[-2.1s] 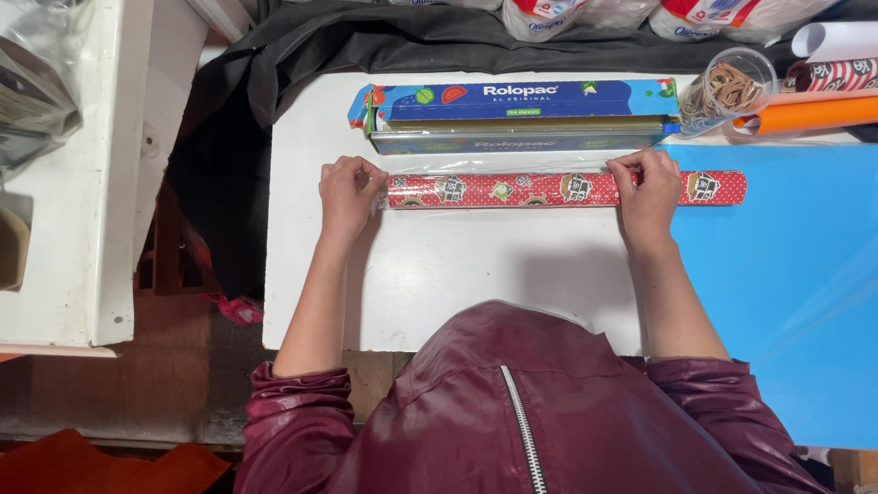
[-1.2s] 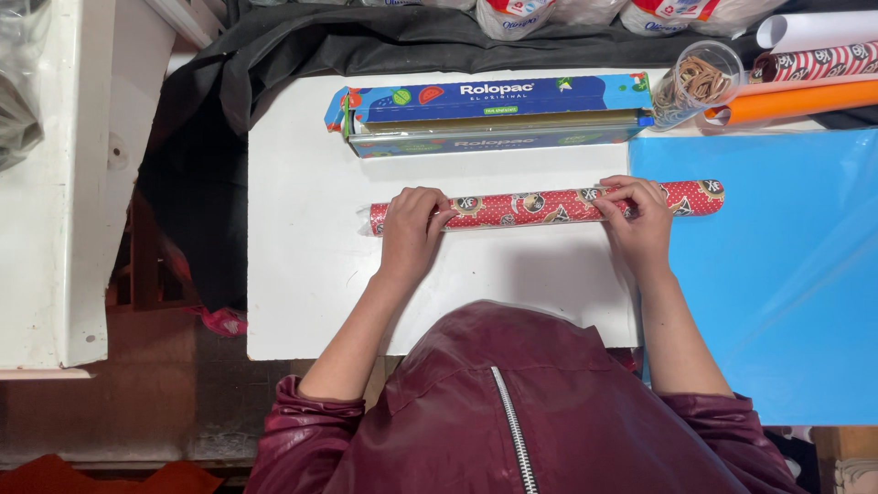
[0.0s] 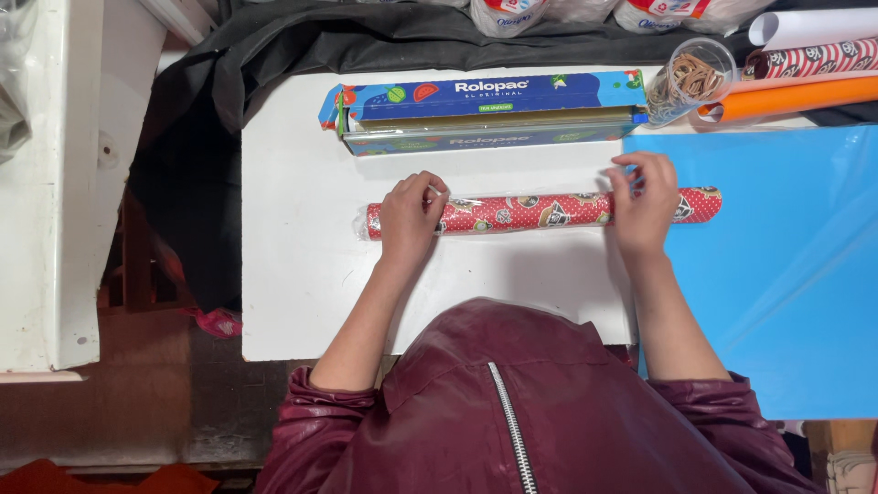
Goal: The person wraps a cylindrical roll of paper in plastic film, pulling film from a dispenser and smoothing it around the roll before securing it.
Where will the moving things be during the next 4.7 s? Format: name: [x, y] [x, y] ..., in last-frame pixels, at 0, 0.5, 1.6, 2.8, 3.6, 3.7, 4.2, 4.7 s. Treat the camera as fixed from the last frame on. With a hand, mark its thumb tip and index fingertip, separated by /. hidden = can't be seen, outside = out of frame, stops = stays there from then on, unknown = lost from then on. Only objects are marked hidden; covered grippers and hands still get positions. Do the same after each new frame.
red patterned wrapping paper roll: [543, 213] [546, 213] [549, 212] [566, 205] [565, 206] [567, 205] [551, 235] [542, 213]
left hand: [446, 200]/[442, 196] [433, 191]/[437, 176] [377, 198]/[380, 191] [392, 236]/[386, 208] [397, 215]/[383, 193] [392, 211]/[357, 193] [400, 256]/[413, 224] [378, 198]/[382, 195]
right hand: [602, 176]/[604, 173] [541, 232]/[546, 197] [544, 226]/[550, 193] [582, 221]/[593, 187] [571, 217]/[582, 190] [568, 217]/[579, 191] [546, 251]/[543, 213] [559, 237]/[560, 195]

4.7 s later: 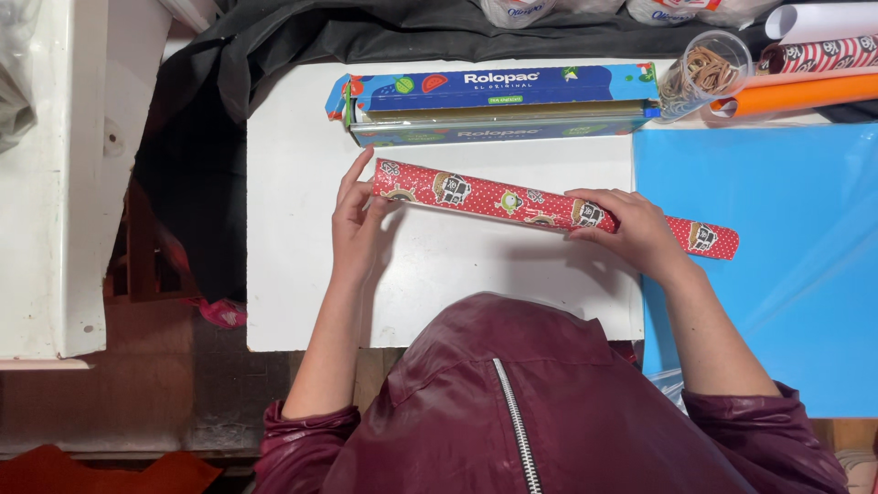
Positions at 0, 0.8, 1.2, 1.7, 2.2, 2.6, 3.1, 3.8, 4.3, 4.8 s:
red patterned wrapping paper roll: [551, 210] [570, 209] [470, 218] [439, 220] [440, 214] [452, 204] stops
left hand: [387, 194]/[391, 191] [446, 243]/[430, 200] [434, 252]/[429, 221] [459, 239]/[467, 207] [490, 231]/[506, 192] [478, 213]/[490, 193] [405, 199]/[400, 176] [319, 181]/[324, 173] [384, 132]/[359, 117] [371, 115]/[368, 120]
right hand: [568, 235]/[570, 192] [548, 211]/[553, 193] [564, 222]/[570, 167] [553, 238]/[554, 200] [529, 237]/[534, 195] [629, 139]/[635, 114] [614, 113]/[611, 112] [373, 130]/[368, 131] [582, 135]/[576, 122] [655, 116]/[655, 106]

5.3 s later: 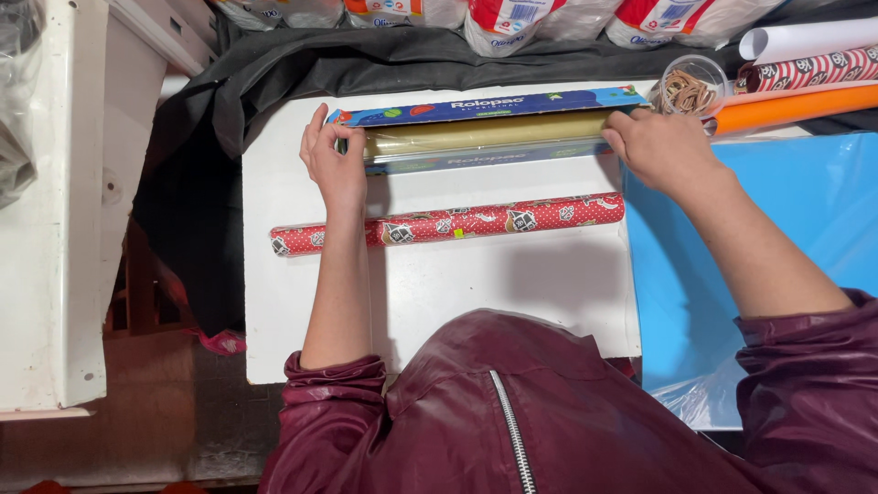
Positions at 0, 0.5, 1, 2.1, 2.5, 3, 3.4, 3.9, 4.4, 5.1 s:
red patterned wrapping paper roll: [447, 224] [447, 224] [447, 224] [447, 224] [447, 224] [447, 224] [447, 224] [442, 214] [433, 222] [426, 216]
clear plastic film sheet: [488, 143] [490, 129] [502, 78] [495, 215] [497, 220] [497, 223] [498, 222] [500, 214] [493, 205] [492, 212]
left hand: [356, 134]/[358, 142] [354, 122]/[358, 130] [322, 58]/[326, 74] [372, 280]/[370, 291] [374, 292]/[374, 297] [371, 294]/[374, 301] [371, 300]/[372, 302] [351, 243]/[348, 210] [342, 264]/[333, 224] [376, 264]/[343, 239]
right hand: [608, 130]/[619, 125] [617, 108]/[624, 104] [693, 26]/[718, 12] [635, 250]/[634, 247] [633, 262]/[632, 251] [636, 263]/[634, 260] [637, 264]/[633, 263] [634, 266]/[630, 263] [635, 266]/[630, 264] [619, 265]/[618, 267]

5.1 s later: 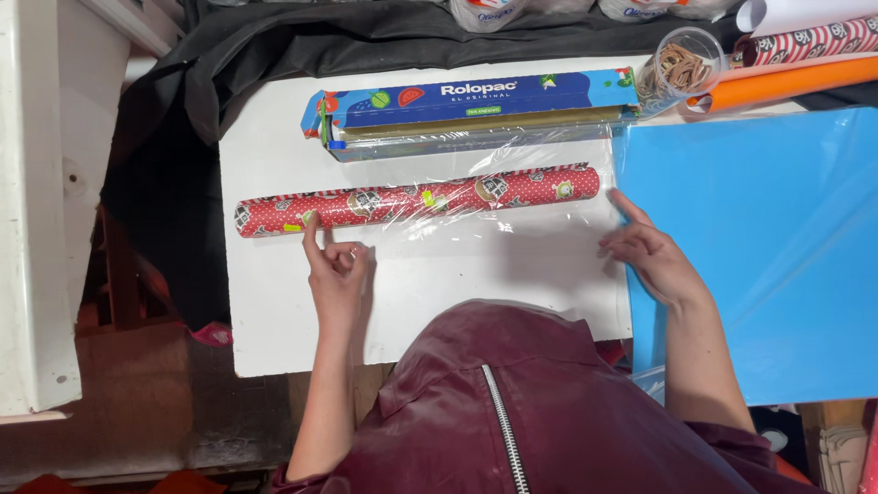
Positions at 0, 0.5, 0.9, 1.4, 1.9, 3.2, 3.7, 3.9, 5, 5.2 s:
left hand: [365, 251]/[330, 226] [362, 261]/[314, 218] [366, 262]/[319, 214] [351, 233]/[336, 191] [377, 216]/[343, 176] [367, 242]/[355, 245] [374, 222]/[335, 156] [372, 219]/[341, 160] [347, 157]/[343, 164] [345, 161]/[342, 166]
right hand: [615, 247]/[614, 249] [613, 245]/[612, 249] [614, 245]/[612, 249] [607, 242]/[605, 243] [605, 243]/[606, 246] [600, 242]/[600, 248] [600, 242]/[600, 247] [602, 240]/[601, 244] [344, 148]/[336, 142] [339, 147]/[333, 144]

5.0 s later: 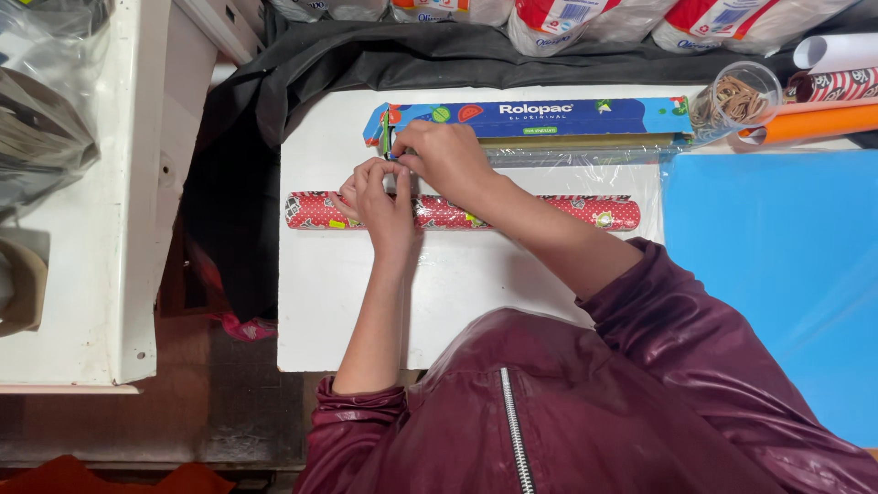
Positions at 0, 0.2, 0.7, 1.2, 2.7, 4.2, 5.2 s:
red patterned wrapping paper roll: [464, 211] [464, 211] [464, 211] [464, 211] [472, 215] [497, 247] [508, 218]
blue Rolopac film dispenser box: [532, 132] [532, 131] [533, 131] [534, 133] [547, 141] stops
clear plastic film sheet: [532, 203] [532, 202] [534, 204] [534, 209] [534, 216] [578, 237] [592, 217]
left hand: [407, 168]/[402, 174] [404, 171]/[401, 176] [404, 170]/[402, 178] [405, 169]/[404, 177] [420, 222]/[416, 204] [419, 267]/[435, 234] [452, 234]/[463, 203]
right hand: [406, 159]/[400, 153] [400, 158]/[395, 155] [431, 155]/[422, 157] [564, 157]/[558, 156] [602, 225]/[607, 200] [801, 236]/[652, 225] [751, 242]/[763, 234]

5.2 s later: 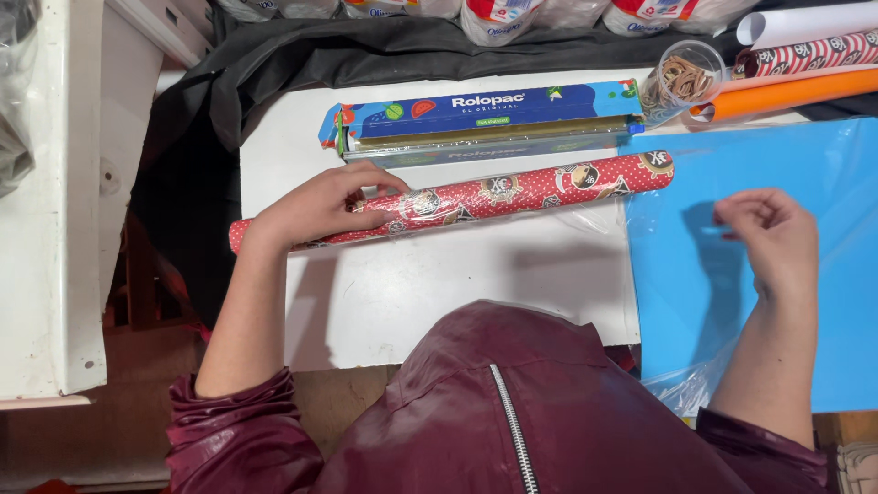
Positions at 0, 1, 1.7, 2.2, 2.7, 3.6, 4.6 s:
red patterned wrapping paper roll: [456, 203] [525, 260] [483, 254] [477, 261] [470, 262] [453, 241] [454, 247]
clear plastic film sheet: [542, 199] [594, 236] [555, 233] [564, 234] [561, 237] [528, 232] [525, 251]
left hand: [398, 221]/[411, 191] [398, 257]/[420, 234] [365, 253]/[385, 240] [360, 257]/[380, 246] [341, 256]/[374, 244] [343, 246]/[367, 238] [371, 240]/[387, 241]
right hand: [700, 215]/[711, 206] [574, 232]/[549, 216] [639, 228]/[652, 222] [628, 194]/[631, 186] [647, 186]/[649, 180] [660, 215]/[668, 207] [609, 270]/[607, 270]

